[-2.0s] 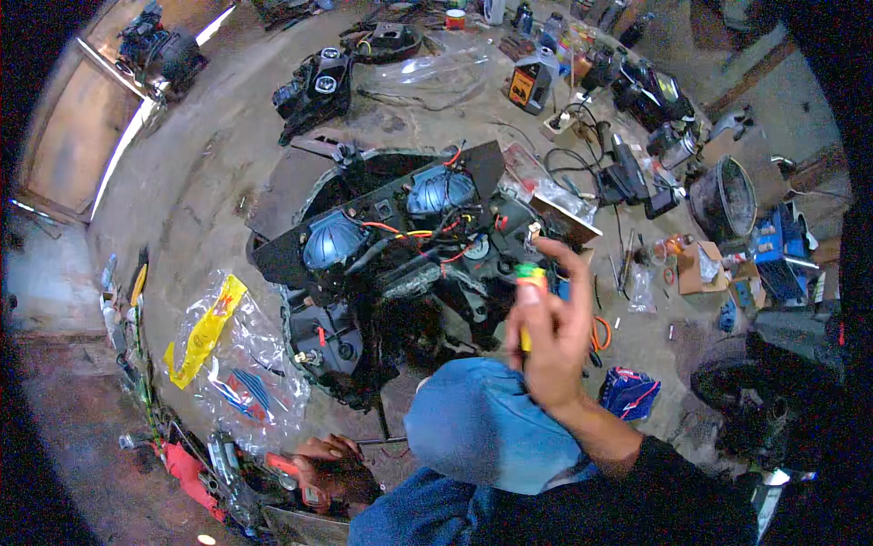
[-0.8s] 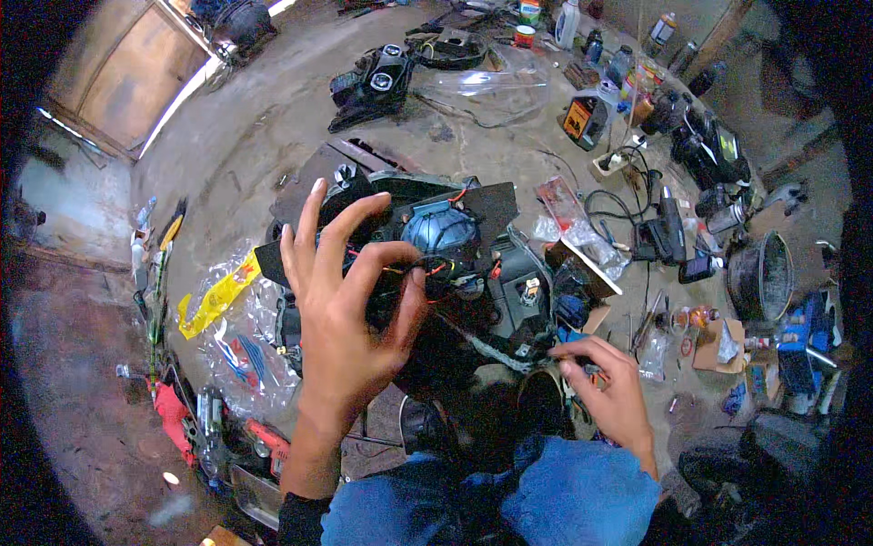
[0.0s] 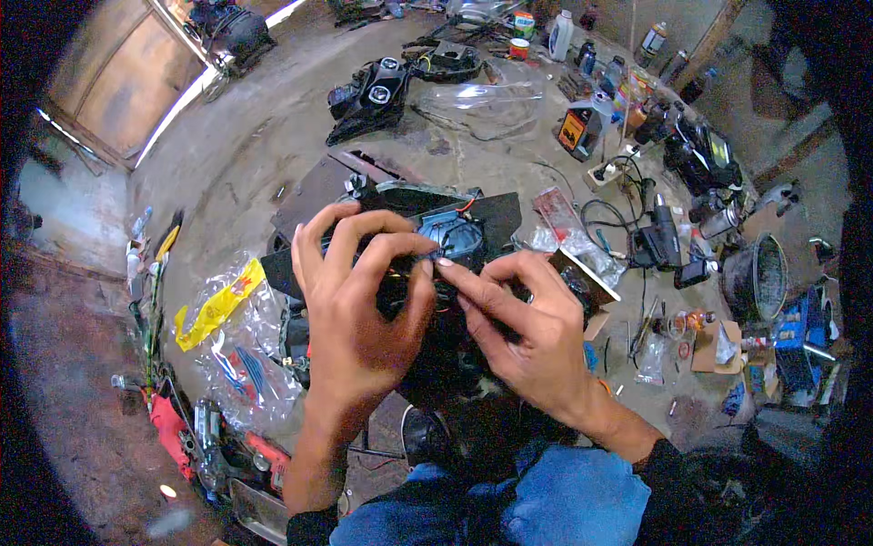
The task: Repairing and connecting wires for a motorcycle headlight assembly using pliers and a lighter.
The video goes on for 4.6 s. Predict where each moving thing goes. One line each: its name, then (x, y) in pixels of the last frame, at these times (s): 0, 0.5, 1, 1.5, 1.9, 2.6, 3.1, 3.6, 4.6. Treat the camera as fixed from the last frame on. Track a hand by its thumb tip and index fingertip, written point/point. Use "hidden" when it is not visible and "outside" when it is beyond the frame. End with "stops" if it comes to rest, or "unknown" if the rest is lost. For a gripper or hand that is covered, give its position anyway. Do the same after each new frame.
bunch of thin black, red and yellow wires: (435, 265) (449, 274) (447, 284) (466, 273) (461, 279) (445, 271) (458, 267) stops
left hand: (414, 269)/(419, 244) (413, 276)/(407, 264) (418, 272)/(406, 269) (435, 280)/(424, 263) (420, 279)/(420, 260) (412, 283)/(410, 267) (411, 289)/(412, 273) (419, 289)/(422, 269) (426, 275)/(423, 264)
right hand: (469, 311)/(445, 265) (492, 307)/(476, 276) (559, 280)/(551, 261) (519, 304)/(516, 282) (489, 305)/(494, 286) (500, 250)/(503, 230) (524, 260)/(531, 244) (527, 270)/(536, 255) (522, 288)/(533, 269)

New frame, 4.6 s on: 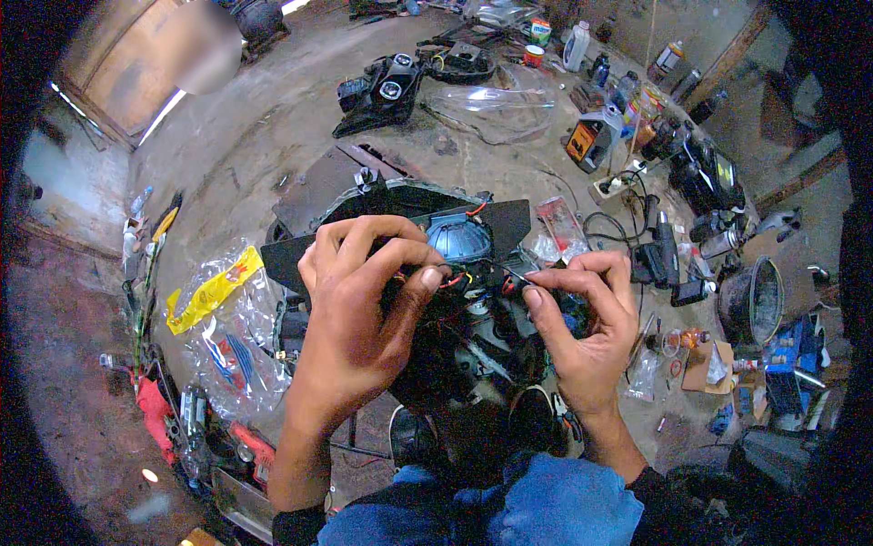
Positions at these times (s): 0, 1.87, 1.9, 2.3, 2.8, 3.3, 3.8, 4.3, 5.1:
left hand: (432, 276)/(430, 264) (441, 298)/(435, 279) (441, 298)/(435, 278) (441, 307)/(437, 283) (437, 283)/(433, 267) (429, 261)/(424, 251) (430, 266)/(426, 258) (446, 291)/(434, 272) (435, 286)/(427, 261)
right hand: (527, 295)/(541, 277) (483, 314)/(488, 297) (483, 315)/(488, 298) (484, 318)/(494, 295) (489, 320)/(494, 297) (481, 315)/(491, 295) (457, 304)/(470, 284) (457, 306)/(476, 289) (467, 306)/(480, 288)

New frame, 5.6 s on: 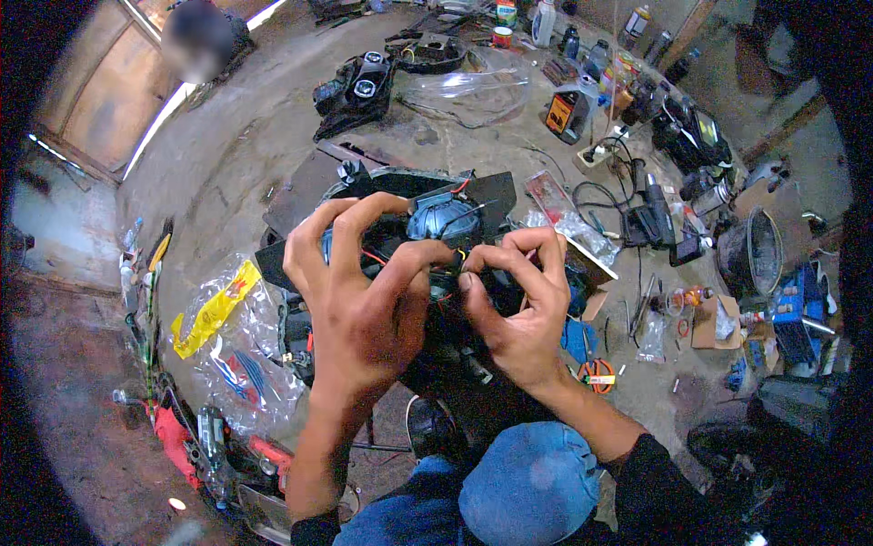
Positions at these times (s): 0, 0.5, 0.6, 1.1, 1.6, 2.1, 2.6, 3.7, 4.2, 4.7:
orange lighter with green top: (600, 379) (600, 379) (600, 379) (600, 379) (600, 379) (600, 379) (600, 379) (523, 284) (521, 265) (514, 273)
bunch of thin black, red and yellow wires: (458, 261) (458, 267) (460, 262) (462, 260) (467, 258) (441, 257) (420, 264) (463, 257) (471, 249) (461, 255)
left hand: (421, 271)/(438, 257) (436, 286)/(440, 266) (438, 283)/(440, 264) (439, 278)/(438, 261) (445, 275)/(444, 259) (413, 275)/(410, 256) (397, 262)/(393, 248) (448, 266)/(443, 249) (455, 268)/(447, 242) (452, 272)/(444, 251)
right hand: (460, 282)/(477, 260) (461, 290)/(475, 269) (462, 285)/(477, 266) (463, 280)/(477, 262) (473, 278)/(485, 258) (617, 325)/(618, 319) (595, 410)/(602, 396) (502, 273)/(504, 234) (484, 251)/(491, 237) (480, 257)/(482, 242)

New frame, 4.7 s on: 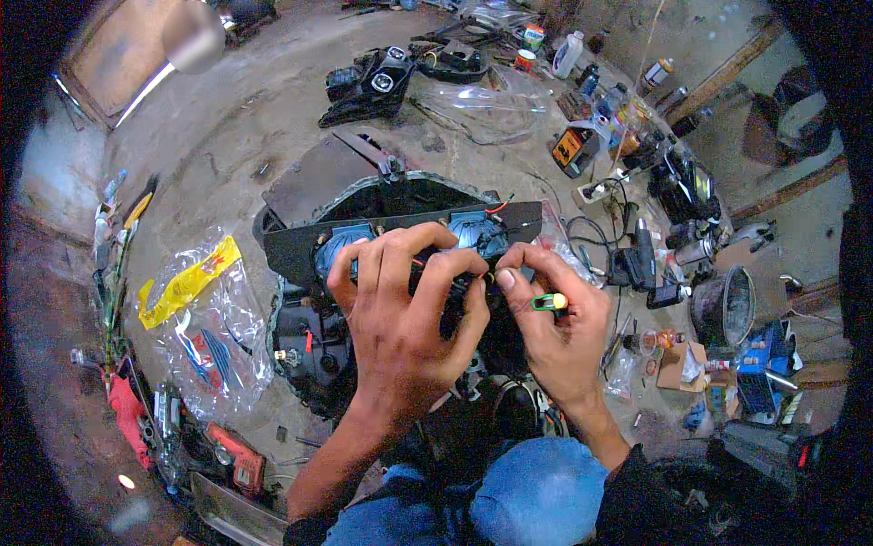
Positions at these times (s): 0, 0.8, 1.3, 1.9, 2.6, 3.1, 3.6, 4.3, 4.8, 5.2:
orange lighter with green top: (550, 302) (556, 305) (558, 302) (555, 275) (525, 282) (522, 285) (529, 297) (537, 321) (541, 292) (552, 284)
bunch of thin black, red and yellow wires: (491, 274) (484, 276) (483, 276) (481, 270) (467, 275) (465, 268) (470, 271) (471, 278) (482, 277) (489, 268)
left hand: (479, 289)/(479, 268) (470, 286)/(461, 253) (470, 290)/(471, 257) (470, 285)/(469, 262) (463, 294)/(448, 257) (460, 281)/(452, 248) (461, 282)/(446, 246) (459, 284)/(441, 248) (465, 289)/(462, 271) (472, 281)/(476, 260)
right hand: (508, 279)/(511, 264) (498, 285)/(496, 276) (494, 292)/(488, 284) (513, 267)/(515, 241) (494, 277)/(489, 244) (489, 286)/(481, 250) (490, 270)/(496, 249) (483, 294)/(494, 272) (523, 282)/(523, 260) (523, 279)/(523, 249)

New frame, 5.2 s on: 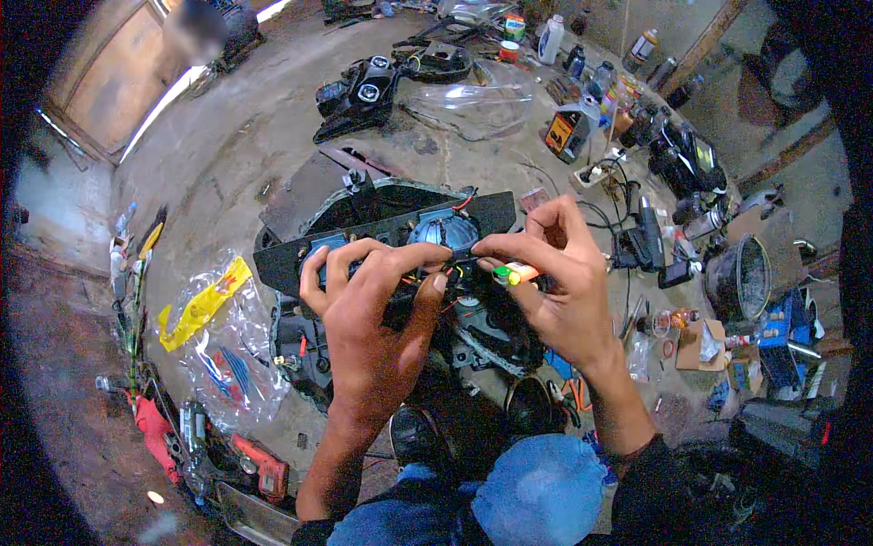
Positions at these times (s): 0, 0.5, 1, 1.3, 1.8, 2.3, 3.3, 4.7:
orange lighter with green top: (516, 274) (496, 333) (510, 329) (503, 328) (531, 301) (498, 304) (481, 300) (499, 296)
bunch of thin black, red and yellow wires: (457, 265) (455, 278) (456, 279) (456, 278) (458, 276) (443, 278) stops
left hand: (441, 280)/(440, 258) (435, 294)/(437, 282) (440, 297)/(438, 284) (439, 294)/(438, 281) (440, 297)/(436, 275) (430, 297)/(420, 263) (427, 293)/(416, 254) (429, 290)/(421, 256)
right hand: (496, 272)/(490, 242) (458, 311)/(462, 286) (461, 302)/(468, 277) (459, 302)/(466, 279) (509, 306)/(510, 266) (498, 290)/(490, 264) (477, 288)/(485, 267) (498, 285)/(504, 250)

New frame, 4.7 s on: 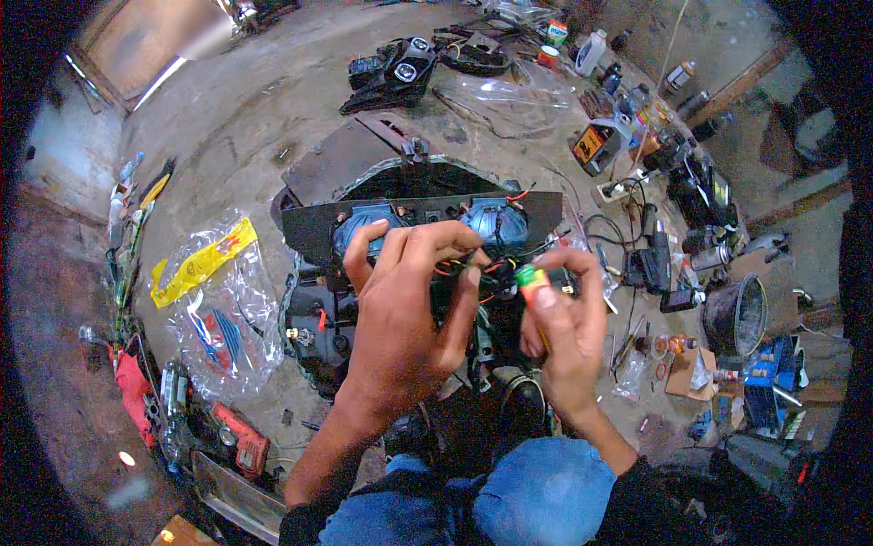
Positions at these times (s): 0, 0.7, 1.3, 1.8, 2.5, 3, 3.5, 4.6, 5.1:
orange lighter with green top: (536, 293) (552, 284) (529, 296) (760, 226) (596, 328) (585, 308) (608, 314) (551, 323) (547, 316)
left hand: (468, 278)/(470, 241) (478, 277)/(477, 242) (487, 281)/(489, 235) (480, 270)/(453, 221) (452, 334)/(439, 308) (500, 315)/(495, 284) (499, 307)/(502, 284) (501, 322)/(504, 286) (500, 318)/(506, 284)
right hand: (539, 283)/(546, 249) (529, 292)/(520, 244) (519, 285)/(516, 259) (734, 206)/(738, 207) (545, 298)/(545, 279) (526, 289)/(528, 271) (557, 293)/(555, 302) (560, 287)/(530, 328) (548, 298)/(516, 302)

